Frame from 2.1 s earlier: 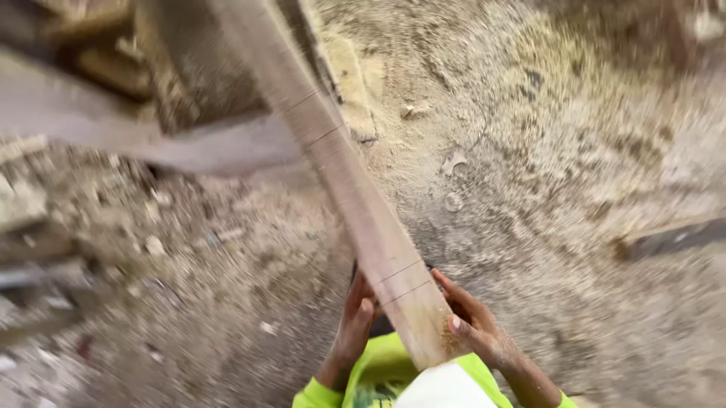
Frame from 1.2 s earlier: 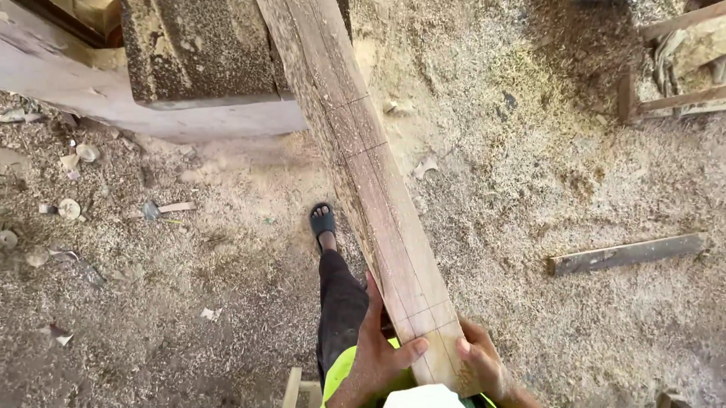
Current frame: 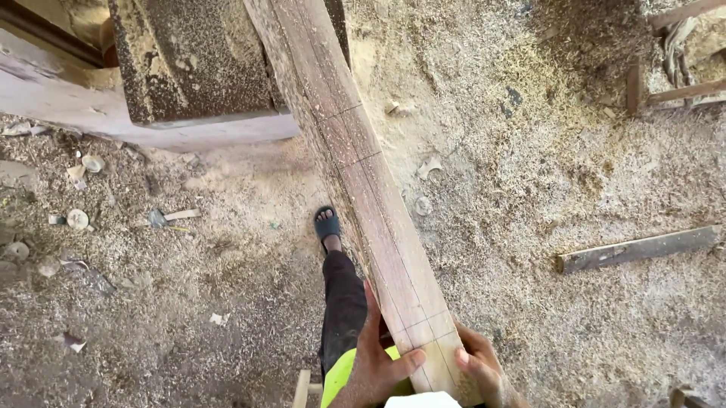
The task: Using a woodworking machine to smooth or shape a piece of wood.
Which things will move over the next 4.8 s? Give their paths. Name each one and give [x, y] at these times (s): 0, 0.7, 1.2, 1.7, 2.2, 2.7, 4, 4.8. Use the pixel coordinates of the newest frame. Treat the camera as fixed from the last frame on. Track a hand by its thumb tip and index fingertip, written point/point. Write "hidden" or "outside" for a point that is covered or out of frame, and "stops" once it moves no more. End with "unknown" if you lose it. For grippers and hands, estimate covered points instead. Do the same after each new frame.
long wooden plank with pencil lines: [369, 195] [368, 193] [368, 193] [368, 192] [370, 191] [368, 190] [369, 189] [307, 149]
left hand: [421, 352]/[368, 283] [421, 349]/[367, 282] [418, 347]/[365, 278] [414, 343]/[361, 276] [415, 342]/[362, 275] [416, 337]/[362, 273] [414, 333]/[361, 268] [385, 295]/[340, 233]
right hand: [455, 356]/[433, 320] [455, 349]/[429, 318] [454, 348]/[428, 317] [450, 343]/[422, 315] [449, 341]/[421, 314] [450, 339]/[420, 314] [448, 332]/[420, 310] unknown

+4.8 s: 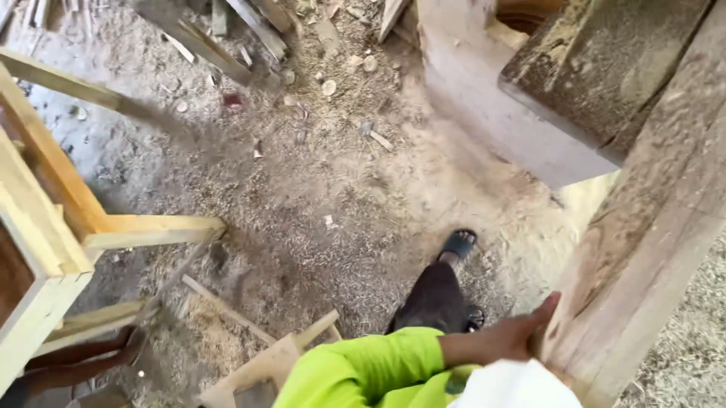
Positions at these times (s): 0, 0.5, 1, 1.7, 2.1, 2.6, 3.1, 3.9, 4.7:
long wooden plank with pencil lines: [656, 232] [624, 355] [617, 279] [636, 273] [634, 271] [639, 268] [644, 268] [639, 272] [645, 270]
left hand: [546, 376]/[557, 294] outside/[569, 337] [531, 401]/[537, 319] [530, 398]/[530, 312] [536, 394]/[534, 308] [541, 388]/[535, 302] [537, 386]/[534, 303] [534, 381]/[534, 301] [540, 382]/[535, 301]

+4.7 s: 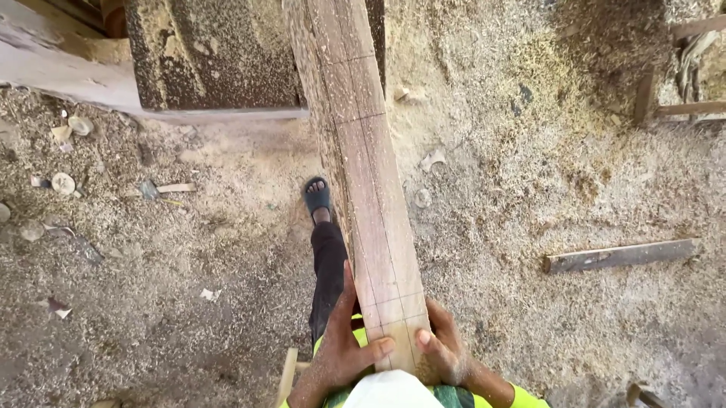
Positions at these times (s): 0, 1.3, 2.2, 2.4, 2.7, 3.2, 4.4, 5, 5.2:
long wooden plank with pencil lines: [368, 168] [366, 164] [365, 163] [366, 163] [366, 162] [365, 162] [365, 160] [367, 161] [362, 149]
left hand: [391, 338]/[344, 263] [393, 335]/[346, 261] [394, 331]/[347, 257] [393, 330]/[346, 257] [394, 329]/[346, 256] [397, 327]/[347, 256] [395, 322]/[346, 251] [393, 335]/[347, 254] [391, 328]/[341, 254]
right hand: [420, 331]/[395, 313] [422, 325]/[396, 303] [422, 320]/[395, 293] [421, 321]/[395, 296] [421, 320]/[395, 296] [424, 320]/[397, 296] [423, 314]/[396, 292] [431, 319]/[397, 288] [414, 317]/[393, 279]

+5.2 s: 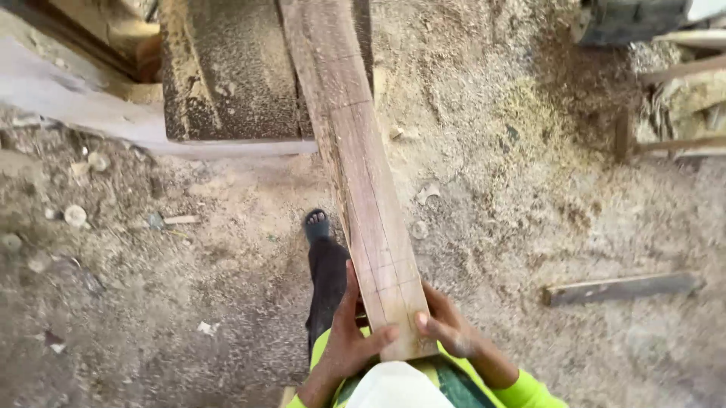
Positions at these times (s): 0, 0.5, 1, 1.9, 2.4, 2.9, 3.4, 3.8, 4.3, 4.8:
right hand: [417, 317]/[395, 285] [416, 312]/[394, 285] [423, 307]/[397, 283] [421, 302]/[396, 281] [419, 299]/[394, 281] [417, 298]/[392, 278] stops

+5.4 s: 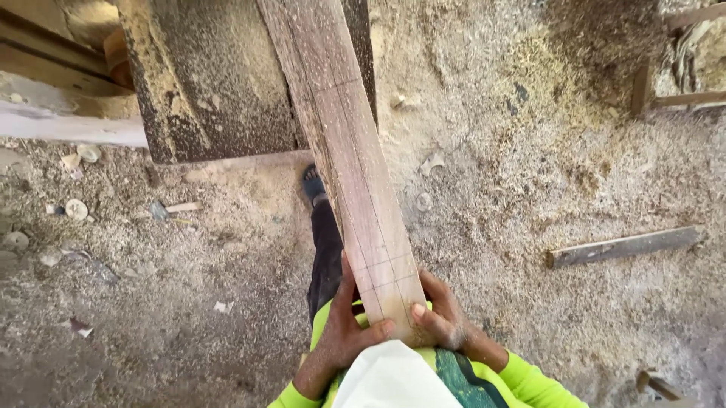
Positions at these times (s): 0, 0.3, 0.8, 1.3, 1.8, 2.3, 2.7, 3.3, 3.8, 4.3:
left hand: [391, 325]/[344, 251] [391, 324]/[342, 252] [387, 323]/[340, 250] [385, 323]/[340, 249] [383, 320]/[336, 251] [380, 320]/[336, 249] [378, 320]/[334, 247] stops
right hand: [416, 305]/[391, 274] [415, 304]/[391, 274] [410, 301]/[387, 271] [409, 302]/[390, 281] [407, 304]/[385, 275] [404, 302]/[386, 281] stops

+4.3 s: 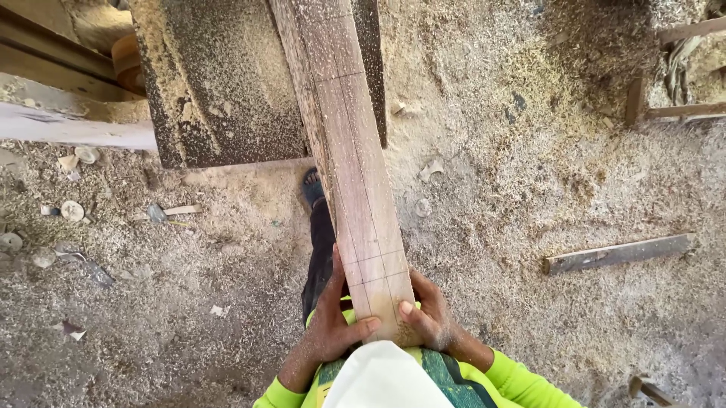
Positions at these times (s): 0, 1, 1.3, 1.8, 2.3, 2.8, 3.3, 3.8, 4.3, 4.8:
left hand: [376, 321]/[335, 249] [377, 317]/[336, 244] [378, 316]/[338, 243] [376, 315]/[338, 241] [377, 315]/[337, 241] [377, 314]/[337, 241] [378, 311]/[336, 239] stops

